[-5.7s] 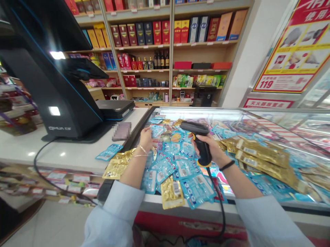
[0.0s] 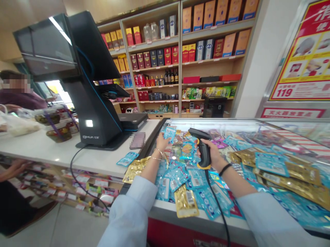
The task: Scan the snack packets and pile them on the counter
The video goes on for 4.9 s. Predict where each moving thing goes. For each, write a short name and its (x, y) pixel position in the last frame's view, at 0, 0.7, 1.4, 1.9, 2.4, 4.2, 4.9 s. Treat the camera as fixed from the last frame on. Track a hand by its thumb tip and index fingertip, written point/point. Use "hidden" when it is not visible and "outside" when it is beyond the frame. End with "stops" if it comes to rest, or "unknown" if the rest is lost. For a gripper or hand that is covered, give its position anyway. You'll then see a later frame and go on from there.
black barcode scanner: (203, 148) (203, 150) (218, 141) (308, 149) outside hidden (197, 151)
blue snack packet: (170, 134) (166, 129) (167, 133) (200, 126) (272, 145) (276, 161) (276, 161)
left hand: (171, 138)/(167, 135) (165, 135)/(165, 132) (167, 136)/(163, 131) (201, 132)/(196, 120) (269, 152)/(260, 132) (226, 118)/(219, 121) (159, 163)/(158, 156)
right hand: (200, 140)/(197, 143) (199, 142)/(196, 146) (217, 133)/(210, 135) (311, 138)/(292, 138) outside unknown

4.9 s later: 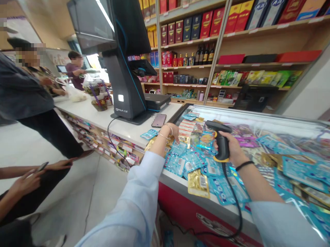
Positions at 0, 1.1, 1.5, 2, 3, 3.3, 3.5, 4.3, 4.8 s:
black barcode scanner: (221, 141) (224, 142) (224, 142) (227, 140) outside outside outside hidden (280, 139)
gold snack packet: hidden (194, 121) (189, 116) (191, 115) (204, 124) (320, 159) outside outside hidden
left hand: (177, 144)/(176, 137) (189, 121)/(185, 112) (185, 114)/(180, 109) (186, 115)/(181, 107) (200, 119)/(204, 115) (294, 145)/(305, 145) outside outside/(317, 111) (188, 118)/(181, 120)
right hand: (218, 131)/(215, 135) (221, 132)/(219, 138) (221, 132)/(217, 138) (224, 131)/(220, 135) outside unknown

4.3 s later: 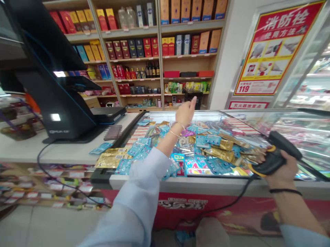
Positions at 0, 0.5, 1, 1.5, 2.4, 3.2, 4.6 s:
black barcode scanner: (275, 156) (183, 125) (168, 135) (167, 135) (163, 139) (175, 132) (265, 156)
blue snack packet: hidden (139, 146) (139, 146) (145, 125) (140, 123) (136, 125) (217, 135)
left hand: (195, 99)/(195, 107) (134, 125)/(130, 127) (145, 143)/(141, 142) (142, 125)/(144, 126) (139, 126)/(137, 121) (135, 126)/(134, 123) (220, 140)/(216, 135)
right hand: (278, 149)/(269, 148) (182, 118)/(178, 120) (167, 129)/(165, 131) (166, 129)/(165, 131) (158, 133)/(159, 137) (177, 127)/(172, 126) (269, 148)/(259, 148)

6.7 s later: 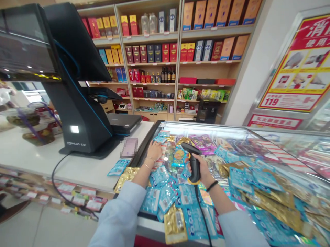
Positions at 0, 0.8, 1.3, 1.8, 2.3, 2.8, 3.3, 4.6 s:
black barcode scanner: (194, 163) (192, 163) (191, 165) (190, 168) (190, 167) (209, 162) outside (328, 208)
blue snack packet: (160, 140) (162, 144) (159, 147) (161, 138) (159, 138) (165, 136) (258, 164) hidden
left hand: (161, 148)/(163, 147) (161, 147)/(160, 150) (157, 149)/(154, 143) (158, 139)/(157, 130) (157, 139)/(155, 130) (164, 138)/(167, 136) (253, 167)/(256, 165) (178, 142)/(178, 139)
right hand: (191, 154)/(189, 158) (191, 154)/(186, 157) (188, 156)/(185, 159) (185, 159)/(184, 163) (186, 159)/(185, 163) (209, 151)/(203, 154) outside/(327, 197) outside/(309, 192)

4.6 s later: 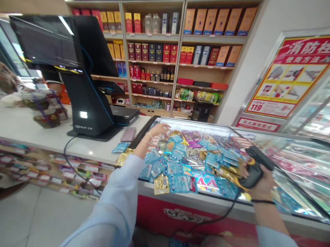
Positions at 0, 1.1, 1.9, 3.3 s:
black barcode scanner: (255, 169) (186, 143) (182, 147) (285, 191)
gold snack packet: hidden (159, 136) (158, 133) (220, 152)
left hand: (169, 130)/(170, 129) (153, 138)/(157, 134) (153, 135)/(156, 130) (219, 155)/(219, 146)
right hand: (258, 165)/(248, 162) (185, 138)/(184, 140) (179, 142)/(178, 146) (292, 185)/(281, 186)

